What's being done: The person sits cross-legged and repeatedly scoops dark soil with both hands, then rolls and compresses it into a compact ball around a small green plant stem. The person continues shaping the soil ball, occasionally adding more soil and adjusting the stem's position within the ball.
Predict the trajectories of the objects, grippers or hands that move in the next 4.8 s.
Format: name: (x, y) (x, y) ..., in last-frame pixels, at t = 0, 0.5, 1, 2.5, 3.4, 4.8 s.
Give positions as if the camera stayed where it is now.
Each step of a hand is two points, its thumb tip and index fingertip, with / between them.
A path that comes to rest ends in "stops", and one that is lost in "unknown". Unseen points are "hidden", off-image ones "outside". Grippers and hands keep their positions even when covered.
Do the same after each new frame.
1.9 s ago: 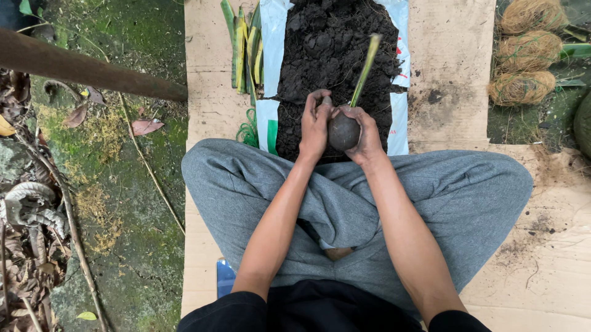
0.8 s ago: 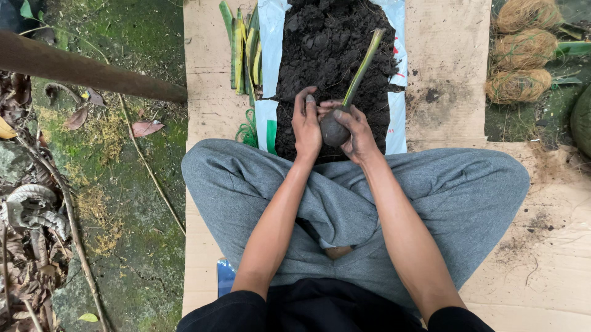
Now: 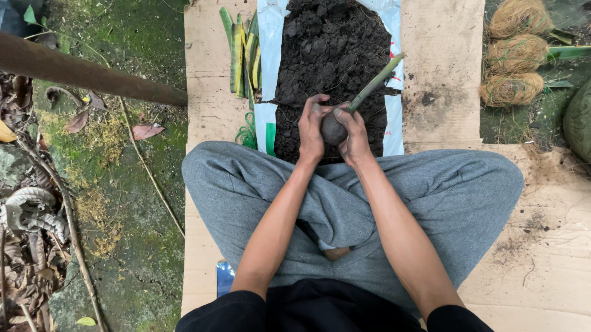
soil ball with green plant stem: (334, 127) (326, 126) (329, 126) (322, 127) (320, 123) (316, 118)
left hand: (316, 106)/(326, 99) (302, 102)/(316, 101) (317, 102)/(325, 98) (313, 102)/(320, 104) (305, 100)/(313, 102) (297, 98)/(313, 97)
right hand: (341, 113)/(339, 110) (332, 119)/(329, 112) (332, 115)/(328, 107) (326, 113)/(323, 115) (325, 112)/(320, 116) (326, 100)/(315, 98)

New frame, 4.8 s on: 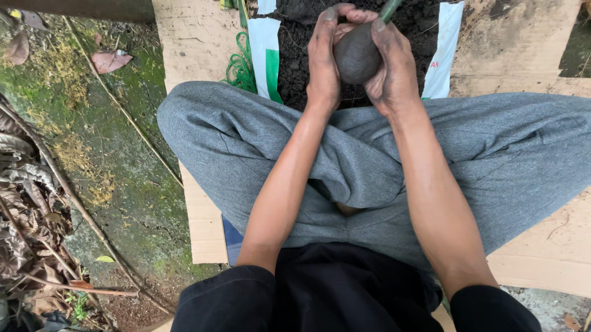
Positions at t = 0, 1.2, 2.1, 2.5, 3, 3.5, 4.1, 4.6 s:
soil ball with green plant stem: (357, 53) (363, 53) (377, 60) (378, 63) (398, 54) (395, 54) (401, 48) (394, 47)
left hand: (329, 17)/(352, 13) (339, 17)/(352, 14) (388, 44)/(358, 6) (374, 29)/(374, 15) (382, 28)/(388, 3) (382, 38)/outside (400, 61)/outside (386, 54)/(378, 4)
right hand: (384, 26)/(362, 20) (377, 34)/(365, 12) (392, 27)/(383, 22) (396, 26)/(387, 29) (438, 8)/(406, 18) (421, 19)/(408, 12) (431, 22)/(403, 12) (425, 20)/(393, 8)

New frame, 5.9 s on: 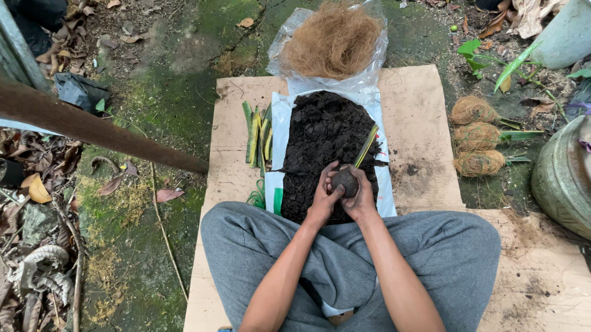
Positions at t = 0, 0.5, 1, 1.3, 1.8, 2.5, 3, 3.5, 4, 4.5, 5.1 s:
left hand: (343, 188)/(336, 163) (337, 186)/(339, 166) (331, 181)/(341, 166) (339, 177)/(335, 161) (343, 182)/(335, 164) (338, 177)/(331, 158) (341, 180)/(330, 157) (340, 181)/(339, 161) (337, 180)/(337, 157) (342, 178)/(339, 158) (344, 182)/(336, 160)

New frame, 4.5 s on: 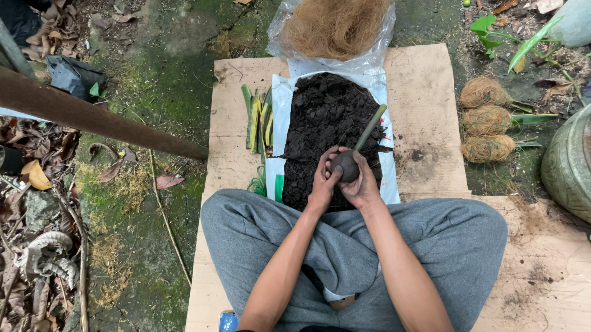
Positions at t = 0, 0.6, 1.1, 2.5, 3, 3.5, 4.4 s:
soil ball with green plant stem: (345, 166) (346, 168) (345, 168) (342, 168) (345, 168) (332, 176) (331, 188)
left hand: (341, 168)/(337, 148) (343, 172)/(334, 150) (335, 170)/(331, 149) (329, 169)/(328, 151) (334, 170)/(328, 148) (317, 159)/(330, 156) (323, 168)/(336, 171)
right hand: (357, 153)/(342, 151) (347, 162)/(346, 151) (342, 168)/(346, 152) (346, 165)/(341, 150) (341, 170)/(343, 151) (328, 175)/(325, 160) (333, 186)/(322, 172)

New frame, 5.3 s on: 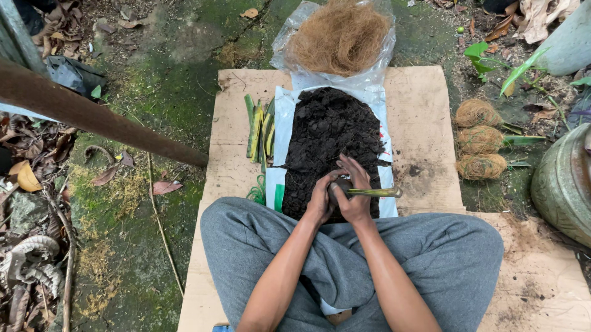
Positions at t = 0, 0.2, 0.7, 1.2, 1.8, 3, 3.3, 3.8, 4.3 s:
soil ball with green plant stem: (340, 191) (343, 191) (343, 191) (345, 192) (347, 191) (345, 189) (343, 183) (351, 170) (352, 163)
left hand: (331, 175)/(346, 173) (331, 177)/(348, 178) (334, 178)/(348, 174) (335, 177)/(348, 172) (336, 175)/(353, 176) (337, 174)/(355, 181) (331, 173)/(342, 169) (340, 170)/(337, 156) (352, 184)/(340, 148)
right hand: (335, 185)/(342, 160) (338, 186)/(343, 161) (338, 188)/(342, 161) (340, 188)/(345, 161) (341, 186)/(348, 159) (343, 182)/(353, 152) (344, 172)/(361, 153) (381, 157)/(356, 152) (389, 156)/(359, 143)

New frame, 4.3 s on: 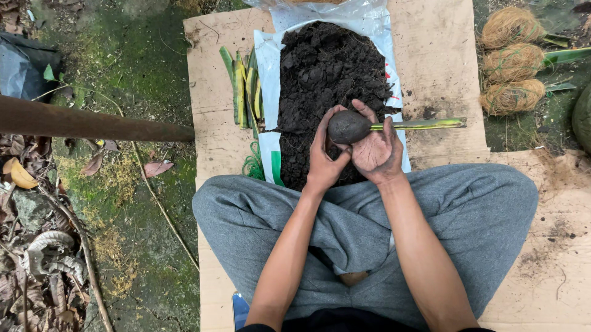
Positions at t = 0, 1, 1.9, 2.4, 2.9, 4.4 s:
soil ball with green plant stem: (349, 127) (351, 130) (338, 136) (346, 137) (348, 142) (344, 149)
left hand: (351, 150)/(333, 109) (346, 152)/(338, 114) (342, 135)/(327, 112) (338, 138)/(333, 111) (349, 139)/(336, 114) (339, 136)/(327, 121)
right hand: (392, 116)/(355, 102) (371, 119)/(362, 109) (349, 127)/(345, 122) (362, 124)/(347, 119) (358, 124)/(346, 123) (351, 127)/(337, 133)

